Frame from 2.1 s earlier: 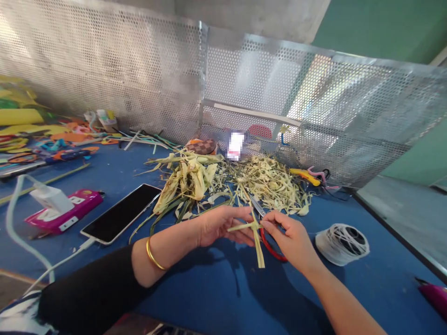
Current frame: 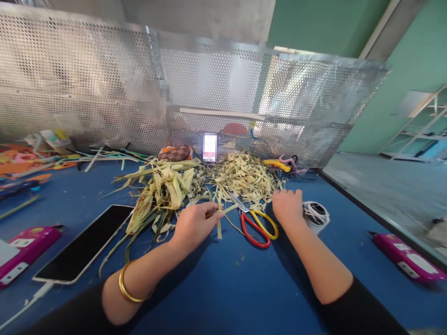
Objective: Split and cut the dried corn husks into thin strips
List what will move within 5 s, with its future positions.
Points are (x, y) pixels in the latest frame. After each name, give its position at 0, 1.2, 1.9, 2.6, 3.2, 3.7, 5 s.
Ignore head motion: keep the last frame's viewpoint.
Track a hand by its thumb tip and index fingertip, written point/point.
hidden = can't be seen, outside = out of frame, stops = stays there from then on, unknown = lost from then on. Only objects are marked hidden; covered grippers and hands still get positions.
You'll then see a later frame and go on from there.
pale corn husk strip: (221, 213) (220, 199) (235, 210) (236, 213) (227, 213) (223, 215) (216, 201)
left hand: (222, 213)/(219, 219) (230, 202)/(225, 214) (231, 203)/(235, 215) (239, 215)/(236, 223) (233, 208)/(230, 218) (229, 205)/(228, 212) (220, 202)/(222, 203)
right hand: (281, 197)/(279, 198) (246, 206)/(250, 215) (240, 210)/(241, 214) (241, 213)/(242, 213) (258, 226)/(256, 219) (257, 221)/(251, 207) (244, 228)/(240, 222)

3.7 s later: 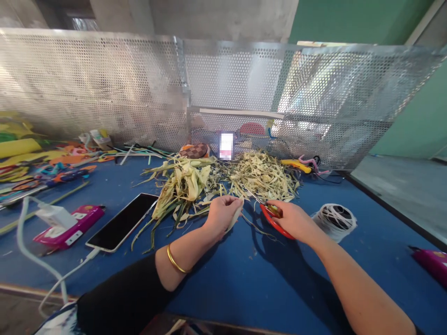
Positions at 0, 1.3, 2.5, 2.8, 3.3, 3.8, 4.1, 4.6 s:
red and yellow scissors: (269, 212) (265, 219) (268, 215) (267, 222) stops
pale corn husk strip: (237, 208) (231, 195) (236, 199) (244, 201) (239, 204) (253, 200) (247, 197) (237, 191)
left hand: (243, 200)/(243, 206) (235, 196)/(237, 197) (240, 196)/(236, 196) (248, 199)/(243, 202) (238, 190)/(239, 197) (258, 214)/(248, 217) (252, 205)/(244, 212) (246, 198)/(241, 205)
right hand: (272, 219)/(266, 205) (258, 222)/(254, 217) (274, 218)/(268, 209) (248, 208)/(250, 205) (240, 197)/(246, 203) (257, 191)/(260, 198) (250, 193)/(252, 200) (235, 211)/(242, 219)

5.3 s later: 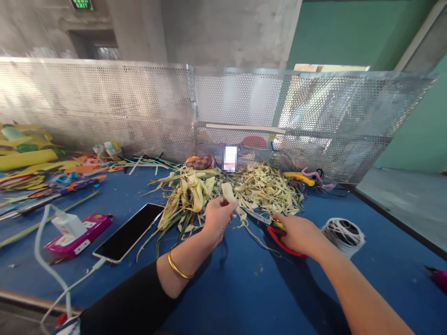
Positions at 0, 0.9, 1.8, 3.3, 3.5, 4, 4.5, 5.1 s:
red and yellow scissors: (272, 227) (263, 230) (262, 225) (268, 243) stops
pale corn husk strip: (230, 195) (218, 198) (220, 203) (251, 210) (249, 207) (253, 208) (259, 214) (256, 209)
left hand: (239, 202)/(234, 208) (227, 192)/(225, 198) (235, 199)/(235, 203) (257, 210)/(249, 220) (253, 207)/(246, 217) (260, 216)/(252, 220) (264, 217)/(259, 220) (261, 216)/(255, 222)
right hand: (288, 235)/(274, 219) (254, 236)/(253, 220) (251, 221)/(254, 221) (257, 223)/(261, 221) (257, 226)/(249, 222) (256, 224)/(254, 228) (256, 221)/(259, 229) (258, 221)/(266, 221)

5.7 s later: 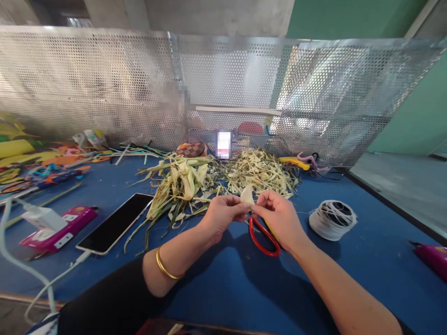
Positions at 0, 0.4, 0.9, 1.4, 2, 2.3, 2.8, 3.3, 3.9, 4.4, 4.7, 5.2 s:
left hand: (255, 204)/(247, 209) (250, 202)/(243, 208) (254, 203)/(248, 209) (249, 202)/(244, 202) (257, 209)/(251, 205) (253, 204)/(249, 206) (252, 203)/(240, 199) (250, 201)/(235, 201) (252, 202)/(244, 201) (255, 204)/(251, 201) (253, 204)/(251, 203) (251, 199)/(244, 197)
right hand: (251, 207)/(257, 207) (250, 208)/(246, 209) (252, 204)/(252, 210) (251, 204)/(251, 206) (253, 202)/(254, 206) (254, 203)/(254, 208) (251, 203)/(256, 203) (251, 205)/(248, 205) (253, 203)/(252, 207) stops

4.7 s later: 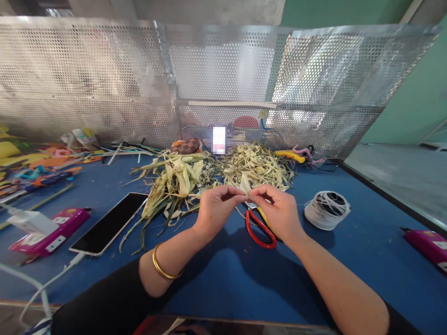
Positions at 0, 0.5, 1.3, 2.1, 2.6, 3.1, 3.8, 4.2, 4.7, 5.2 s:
left hand: (248, 198)/(246, 197) (245, 193)/(239, 192) (244, 195)/(240, 200) (245, 194)/(239, 194) (248, 198)/(247, 194) (247, 198)/(247, 194) (248, 198)/(244, 197) (247, 196)/(238, 195) (245, 197)/(240, 198) (246, 192)/(241, 199)

